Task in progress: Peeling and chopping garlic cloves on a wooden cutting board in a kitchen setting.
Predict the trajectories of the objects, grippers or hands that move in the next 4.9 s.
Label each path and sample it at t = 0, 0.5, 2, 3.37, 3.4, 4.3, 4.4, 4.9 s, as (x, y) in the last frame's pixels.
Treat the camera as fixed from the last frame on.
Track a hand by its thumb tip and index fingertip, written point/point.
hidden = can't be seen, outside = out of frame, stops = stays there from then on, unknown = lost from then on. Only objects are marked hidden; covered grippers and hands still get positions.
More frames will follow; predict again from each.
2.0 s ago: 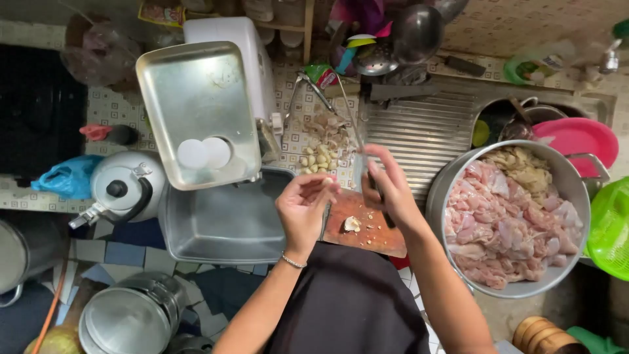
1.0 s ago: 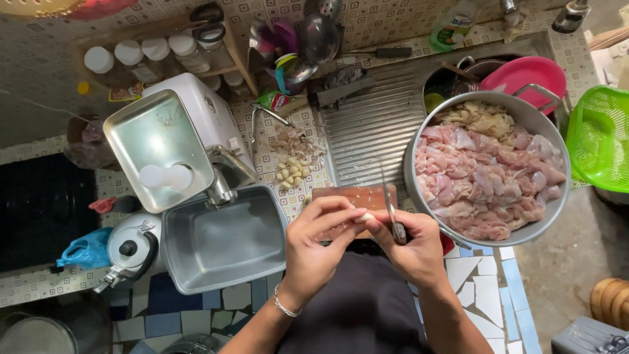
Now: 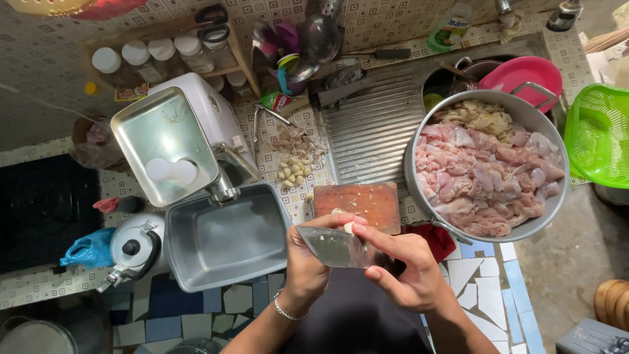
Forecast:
kitchen knife with dark handle: (346, 250) (339, 256) (281, 129) (311, 219) (312, 221) (330, 218) (327, 201) (282, 139)
pale garlic clove: (349, 227) (348, 229) (261, 160) (306, 199) (308, 202) (309, 211) (303, 201) (255, 173)
left hand: (356, 245)/(355, 221) (346, 245)/(351, 226) (263, 166)/(272, 161) (300, 203)/(302, 200) (302, 206)/(303, 203) (321, 225)/(309, 204) (316, 209)/(308, 190) (258, 182)/(258, 169)
right hand: (367, 272)/(356, 227) (361, 272)/(355, 229) (292, 140)/(286, 132) (330, 236)/(322, 195) (331, 239)/(323, 197) (342, 232)/(323, 204) (342, 217)/(315, 193) (287, 141)/(283, 136)

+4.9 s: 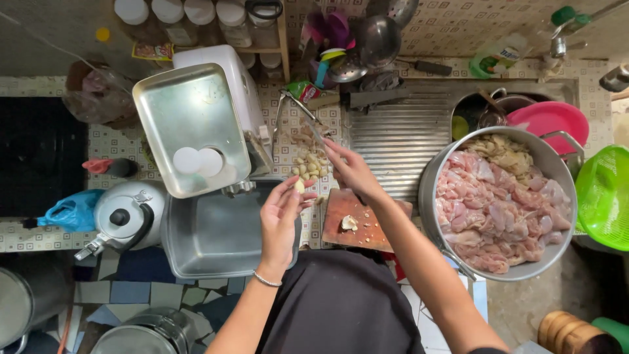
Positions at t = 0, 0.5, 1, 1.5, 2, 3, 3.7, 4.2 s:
kitchen knife with dark handle: (322, 146) (308, 126) (384, 154) (400, 243) (398, 231) (392, 228) (411, 224) (404, 233)
pale garlic clove: (299, 185) (296, 181) (359, 209) (375, 219) stops
plump garlic clove: hidden hidden hidden (355, 226) (373, 236) (377, 235) (389, 232) (398, 242)
left hand: (297, 192)/(297, 176) (299, 185)/(298, 173) (364, 211)/(361, 205) (351, 233)/(350, 220) (377, 243)/(377, 232) (374, 230)/(377, 224) (367, 227)/(378, 221) (397, 246)/(400, 241)
right hand: (328, 149)/(322, 141) (314, 136)/(318, 124) (390, 169)/(389, 156) (394, 266)/(401, 260) (373, 244)/(374, 238) (380, 235)/(374, 240) (394, 239)/(393, 253) (394, 246)/(391, 240)

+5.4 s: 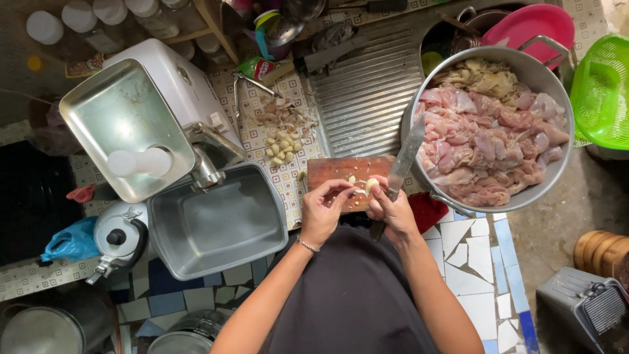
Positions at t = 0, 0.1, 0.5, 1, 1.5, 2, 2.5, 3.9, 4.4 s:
kitchen knife with dark handle: (399, 172) (398, 172) (389, 165) (383, 168) (368, 183) (392, 177) (380, 164) (348, 151) (263, 143)
plump garlic clove: (371, 184) (369, 182) (359, 183) (355, 188) (348, 196) (354, 187) (351, 182) (344, 169) hidden
left hand: (352, 188)/(352, 187) (352, 186)/(353, 179) (352, 190)/(351, 183) (348, 190)/(347, 190) (341, 192)/(341, 190) (348, 189)/(346, 182) (341, 176)/(342, 179) (299, 190)/(305, 190) (296, 211)/(298, 210)
right hand: (372, 186)/(370, 178) (371, 183)/(369, 176) (358, 187)/(362, 180) (356, 192)/(357, 187) (348, 194)/(348, 201) (348, 195)/(355, 177) (354, 181)/(347, 186) (346, 175)/(346, 164) (282, 160)/(287, 156)

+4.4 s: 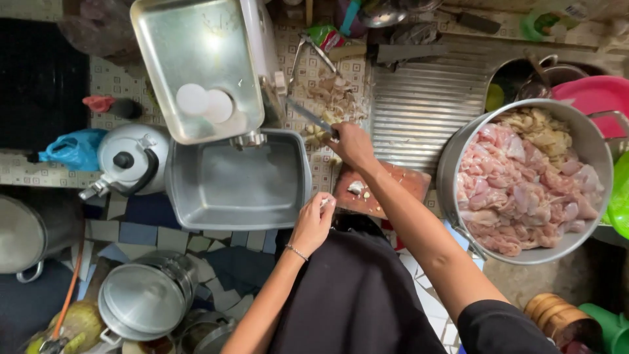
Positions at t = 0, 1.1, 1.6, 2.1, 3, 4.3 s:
kitchen knife with dark handle: (314, 120) (334, 121) (429, 197) (403, 220) (381, 215) (439, 205)
garlic piece with papery white skin: (356, 188) (356, 188) (356, 188) (358, 194) (372, 191) (417, 216)
left hand: (332, 202)/(332, 201) (322, 183)/(330, 181) (350, 107)/(351, 87) (362, 199)/(362, 196) (371, 194)/(371, 190) (414, 219)/(421, 205)
right hand: (327, 144)/(333, 141) (339, 145)/(344, 142) (418, 209)/(415, 196) (402, 236)/(398, 245) (383, 237)/(378, 246) (449, 237)/(428, 215)

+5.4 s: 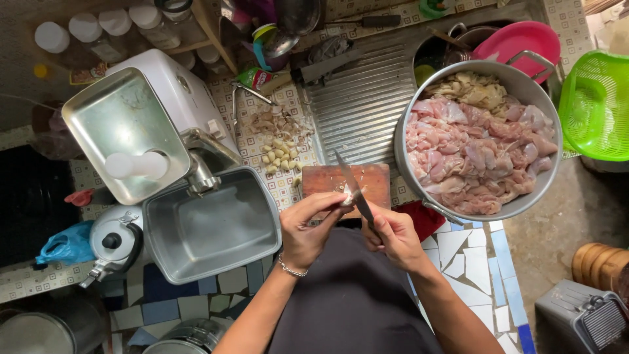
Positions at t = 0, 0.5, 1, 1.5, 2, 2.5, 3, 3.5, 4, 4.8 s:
kitchen knife with dark handle: (356, 193) (351, 200) (355, 205) (351, 206) (342, 185) (343, 186) (331, 195) (332, 199) (346, 211) (339, 189)
garlic piece with papery white skin: (347, 198) (348, 209) (344, 201) (323, 197) (325, 199) (324, 199) (334, 197) (340, 198) (333, 194) (317, 201)
left hand: (348, 205)/(346, 197) (349, 211)/(351, 202) (354, 212)/(351, 199) (320, 196)/(327, 192) (322, 200)/(318, 189) (322, 199)/(317, 191) (333, 195)/(328, 188) (337, 205)/(334, 200) (336, 200)/(333, 193) (315, 199)/(314, 194)
right hand: (376, 213)/(350, 202) (373, 222)/(357, 202) (366, 218)/(350, 197) (359, 218)/(343, 203) (349, 197)/(352, 188) (350, 201)/(358, 183) (347, 211)/(339, 190) (349, 217)/(337, 193) (354, 213)/(342, 193) (347, 201)/(350, 186)

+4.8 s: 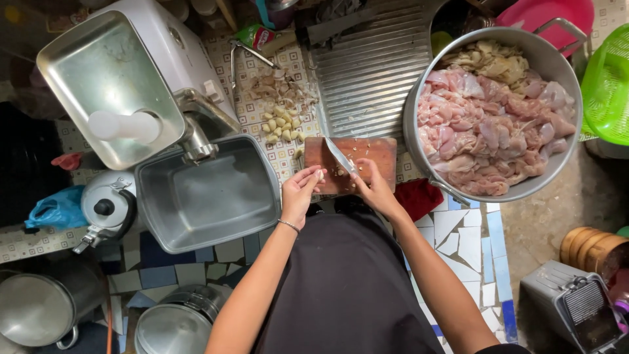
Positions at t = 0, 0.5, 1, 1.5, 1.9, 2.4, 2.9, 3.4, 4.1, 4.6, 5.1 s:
kitchen knife with dark handle: (344, 162) (353, 159) (357, 159) (339, 172) (343, 174) (346, 181) (346, 186) (370, 203) (355, 195) (315, 122) (259, 73)
garlic piece with papery white skin: (321, 174) (331, 175) (328, 170) (347, 174) (354, 179) (356, 186) (359, 195) (359, 192) (339, 177) (303, 169) (279, 160)
left hand: (319, 172)/(318, 166) (329, 163)/(326, 166) (326, 168)/(321, 164) (344, 173)/(341, 163) (354, 182)/(352, 170) (351, 192)/(349, 184) (349, 199)/(348, 194) (355, 192)/(355, 188) (332, 172)/(339, 166) (301, 165)/(305, 164) (288, 155)/(285, 151)
right hand: (352, 176)/(355, 160) (359, 176)/(357, 172) (365, 179)/(367, 167) (354, 195)/(350, 167) (357, 199)/(353, 165) (365, 207)/(360, 178) (363, 213)/(361, 191) (371, 206)/(365, 191) (360, 191)/(350, 180) (319, 123)/(316, 118) (273, 82)/(277, 71)

